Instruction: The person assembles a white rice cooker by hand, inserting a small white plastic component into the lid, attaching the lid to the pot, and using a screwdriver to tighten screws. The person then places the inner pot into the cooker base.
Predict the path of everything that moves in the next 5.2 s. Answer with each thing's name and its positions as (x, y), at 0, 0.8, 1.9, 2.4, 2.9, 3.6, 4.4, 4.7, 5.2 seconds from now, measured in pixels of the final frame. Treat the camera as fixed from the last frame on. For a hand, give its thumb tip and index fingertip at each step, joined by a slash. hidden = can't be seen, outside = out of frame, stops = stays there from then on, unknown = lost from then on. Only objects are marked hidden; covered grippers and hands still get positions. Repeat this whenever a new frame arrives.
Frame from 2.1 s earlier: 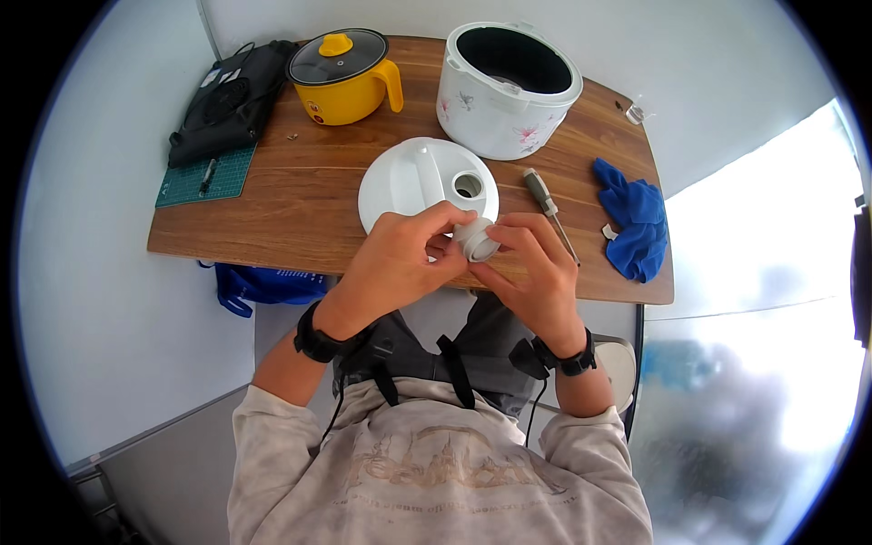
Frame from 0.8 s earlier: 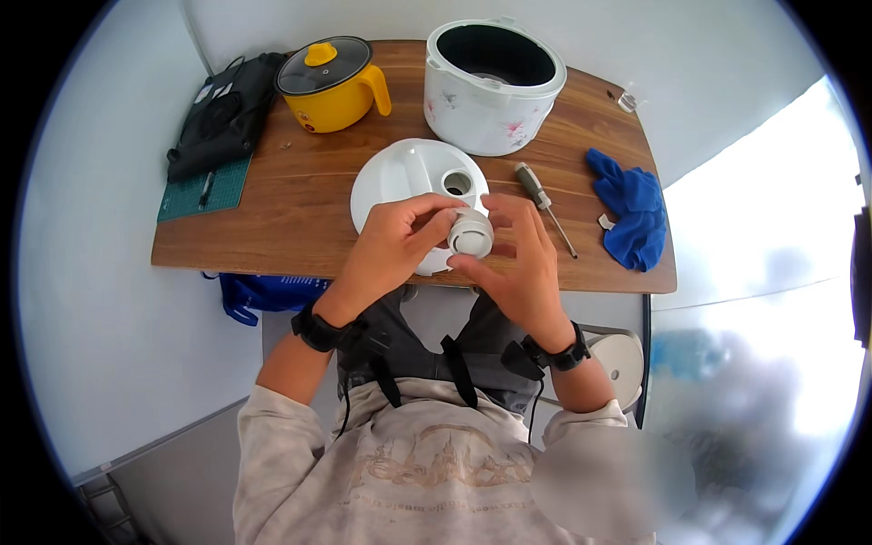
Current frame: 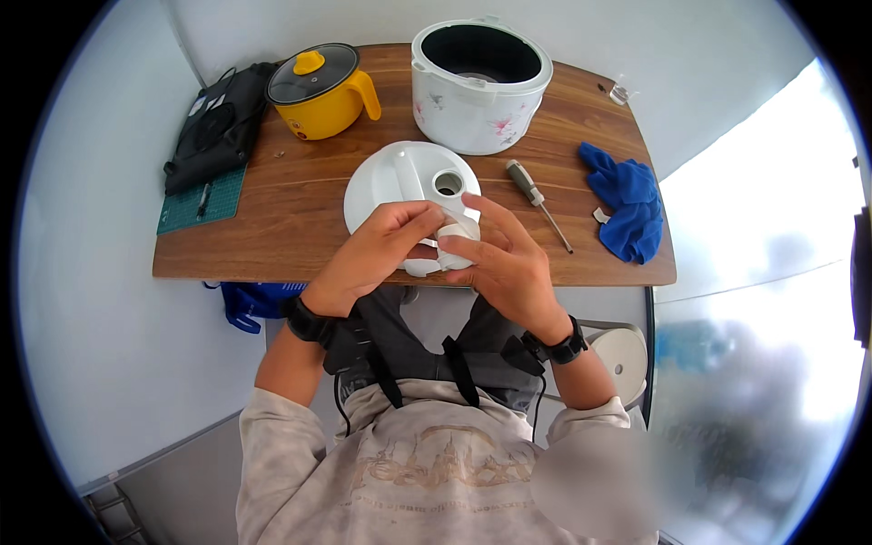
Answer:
white plastic steam valve: (458, 245) (504, 239) (506, 257) (485, 212) (454, 173) (453, 183) stops
white plastic valve base tube: (475, 228) (494, 234) (494, 258) (475, 214) hidden hidden hidden hidden hidden
white silicone sealing ring: (455, 225) (443, 217) (433, 279) (429, 281) (378, 222) (386, 222) stops
left hand: (438, 207)/(454, 219) (440, 216)/(448, 193) (444, 260)/(455, 262) (458, 244)/(452, 253) (384, 190)/(389, 205) (390, 194)/(395, 208) stops
right hand: (454, 268)/(442, 243) (497, 254)/(505, 228) (518, 274)/(510, 232) (496, 225)/(497, 195) (451, 178)/(463, 163) (448, 173)/(464, 167) (459, 192)/(453, 169) (453, 194)/(458, 170) (452, 191)/(463, 174)

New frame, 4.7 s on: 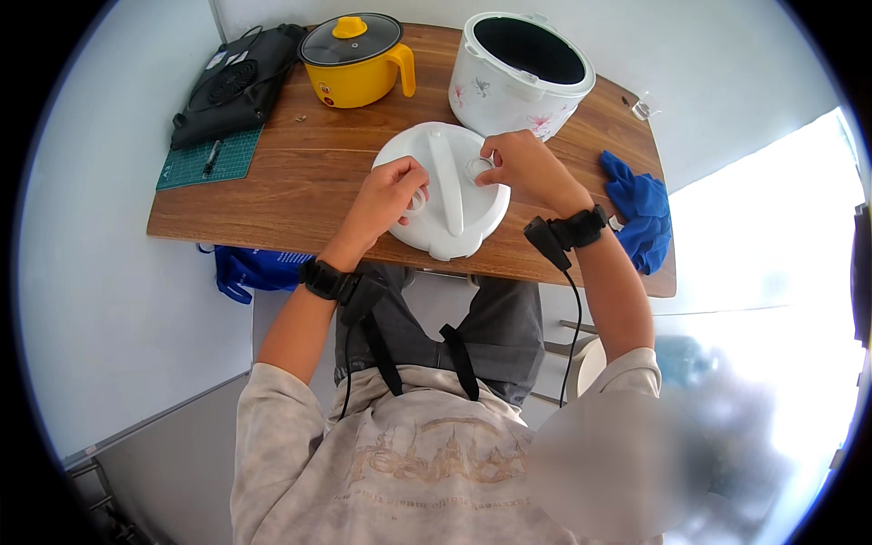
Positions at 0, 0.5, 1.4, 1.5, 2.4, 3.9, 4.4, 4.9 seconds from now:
white plastic steam valve: (481, 170) (481, 170) (480, 169) (480, 169) (480, 166) (533, 215) (529, 212) (542, 213)
white silicone sealing ring: (416, 202) (416, 200) (415, 200) (413, 200) (401, 191) (478, 170) (477, 169) (506, 185)
left hand: (423, 173)/(425, 187) (424, 172)/(426, 187) (423, 172)/(422, 188) (422, 172)/(423, 189) (398, 145)/(413, 180) (471, 180)/(483, 163) (474, 177)/(481, 161) (506, 205)/(516, 166)
right hand: (481, 182)/(488, 159) (481, 179)/(493, 164) (498, 161)/(489, 152) (497, 168)/(487, 153) (481, 179)/(482, 159) (535, 226)/(540, 205) (530, 225)/(536, 202) (540, 216)/(553, 192)

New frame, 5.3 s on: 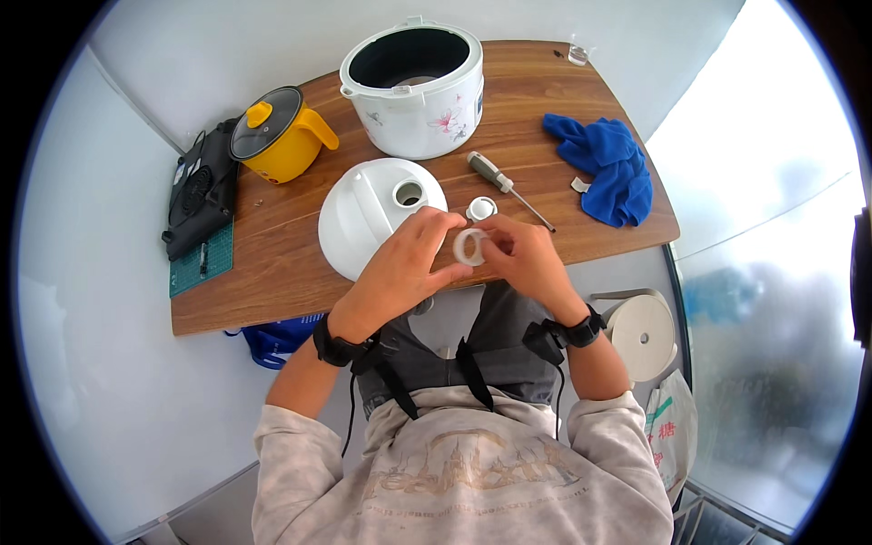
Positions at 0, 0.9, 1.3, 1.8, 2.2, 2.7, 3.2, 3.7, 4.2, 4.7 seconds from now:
white plastic steam valve: (481, 210) (485, 220) (481, 257) (466, 257) (463, 258) (434, 261) (438, 274) (440, 280) (451, 277) (459, 284)
white plastic valve base tube: hidden (476, 219) (490, 259) (481, 259) (473, 258) (478, 265) (487, 280) (477, 285) (469, 283) (470, 290)
white silicone sealing ring: (471, 247) (519, 234) stops
left hand: (464, 267)/(463, 223) (474, 237)/(484, 206) (483, 273)/(481, 235) (462, 245)/(462, 247) (442, 238)/(459, 245) (409, 236)/(449, 243) (411, 245)/(457, 254) (415, 252)/(458, 256) (428, 259)/(458, 253) (436, 267)/(461, 261)
right hand: (485, 242)/(478, 226) (518, 238)/(528, 223) (494, 233)/(471, 251) (489, 231)/(469, 252) (476, 232)/(457, 259) (480, 273)/(476, 247) (494, 295)/(487, 261) (479, 303)/(475, 263) (467, 303)/(475, 270) (460, 311)/(477, 276)

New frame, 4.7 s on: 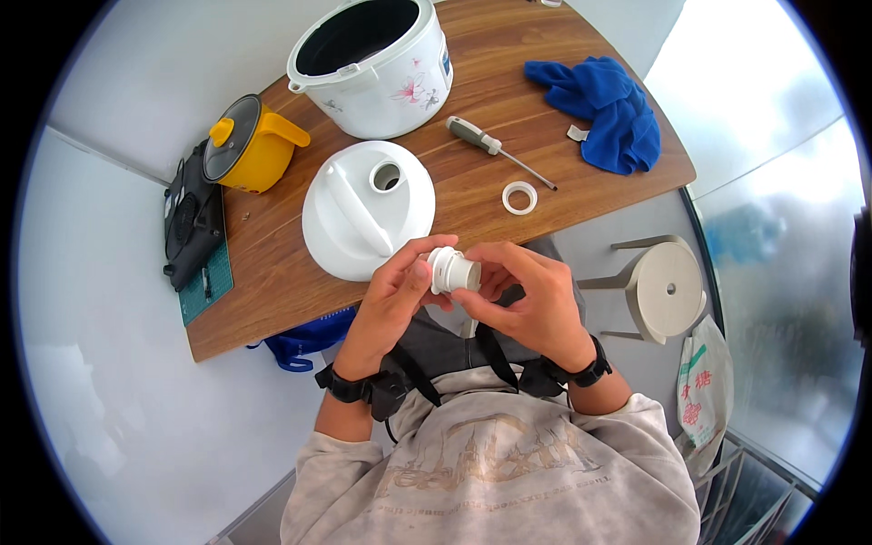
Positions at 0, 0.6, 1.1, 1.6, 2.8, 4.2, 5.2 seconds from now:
white plastic steam valve: (450, 270) (445, 277) (455, 280) (451, 279) (449, 286) (451, 287) (426, 272)
white plastic valve base tube: (465, 274) (461, 280) (471, 279) (467, 281) (464, 293) (468, 284) (437, 261)
left hand: (421, 255)/(453, 241) (413, 253)/(454, 258) (426, 260)/(462, 260) (421, 258)/(460, 261) (421, 250)/(458, 270) (424, 255)/(457, 271) (431, 291)/(422, 249)
right hand: (457, 299)/(469, 257) (461, 302)/(459, 261) (466, 300)/(476, 261) (465, 305)/(469, 260) (462, 313)/(463, 276) (447, 293)/(471, 282) (514, 218)/(527, 187)

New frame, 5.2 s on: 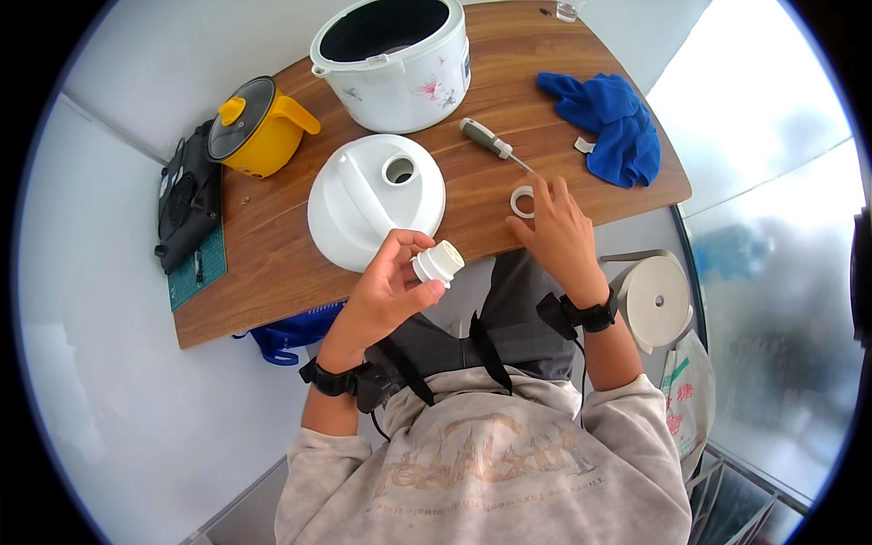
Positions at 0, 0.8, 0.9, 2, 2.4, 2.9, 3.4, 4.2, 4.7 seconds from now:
white plastic steam valve: (436, 266) (441, 262) (441, 262) (437, 260) (437, 260) (443, 245) (495, 196) stops
white plastic valve base tube: (447, 256) hidden hidden (435, 242) (436, 243) (443, 230) hidden hidden hidden
white silicone sealing ring: (525, 202) (450, 250) (450, 250) (435, 250) (436, 258) (441, 243) hidden hidden hidden
white rice cooker outer lid: (376, 202) (376, 202) (376, 202) (376, 202) (376, 202) (376, 202) (379, 204) (349, 193) (293, 254)
left hand: (441, 285)/(432, 244) (453, 289)/(436, 236) (453, 289)/(435, 236) (443, 285)/(420, 237) (445, 286)/(416, 245) (448, 268)/(427, 241) (344, 211)/(380, 192) (314, 214)/(319, 187) (282, 322)/(265, 295)
right hand: (519, 221)/(534, 192) (473, 280)/(456, 229) (472, 280)/(456, 228) (458, 283)/(456, 237) (459, 282)/(459, 246) (462, 266)/(463, 234) (507, 190)/(507, 189) (510, 185)/(532, 159) (497, 217)/(504, 179)

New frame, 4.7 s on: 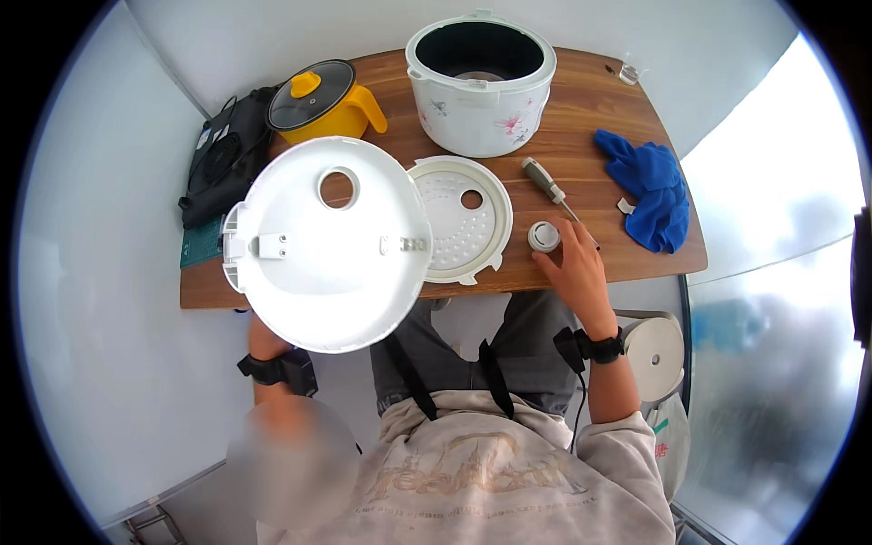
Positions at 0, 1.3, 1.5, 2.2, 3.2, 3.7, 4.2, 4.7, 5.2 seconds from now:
white plastic steam valve: (544, 236) (480, 189) (476, 193) stops
white rice cooker outer lid: (331, 244) (302, 260) (302, 261) (315, 260) (443, 230) stops
left hand: (304, 308)/(292, 277) (303, 305)/(292, 283) (298, 302)/(293, 284) (291, 311)/(282, 286) (427, 239)/(468, 217) (441, 236)/(479, 218) (440, 234)/(475, 218) (397, 218)/(390, 184) (391, 211)/(384, 203)
right hand: (538, 255)/(552, 222) (482, 209)/(484, 178) (481, 212)/(479, 179) (482, 216)/(479, 177) (503, 200)/(505, 191) (504, 205)/(507, 203) (501, 206)/(505, 206) (500, 205)/(504, 204) (493, 203)/(500, 210)

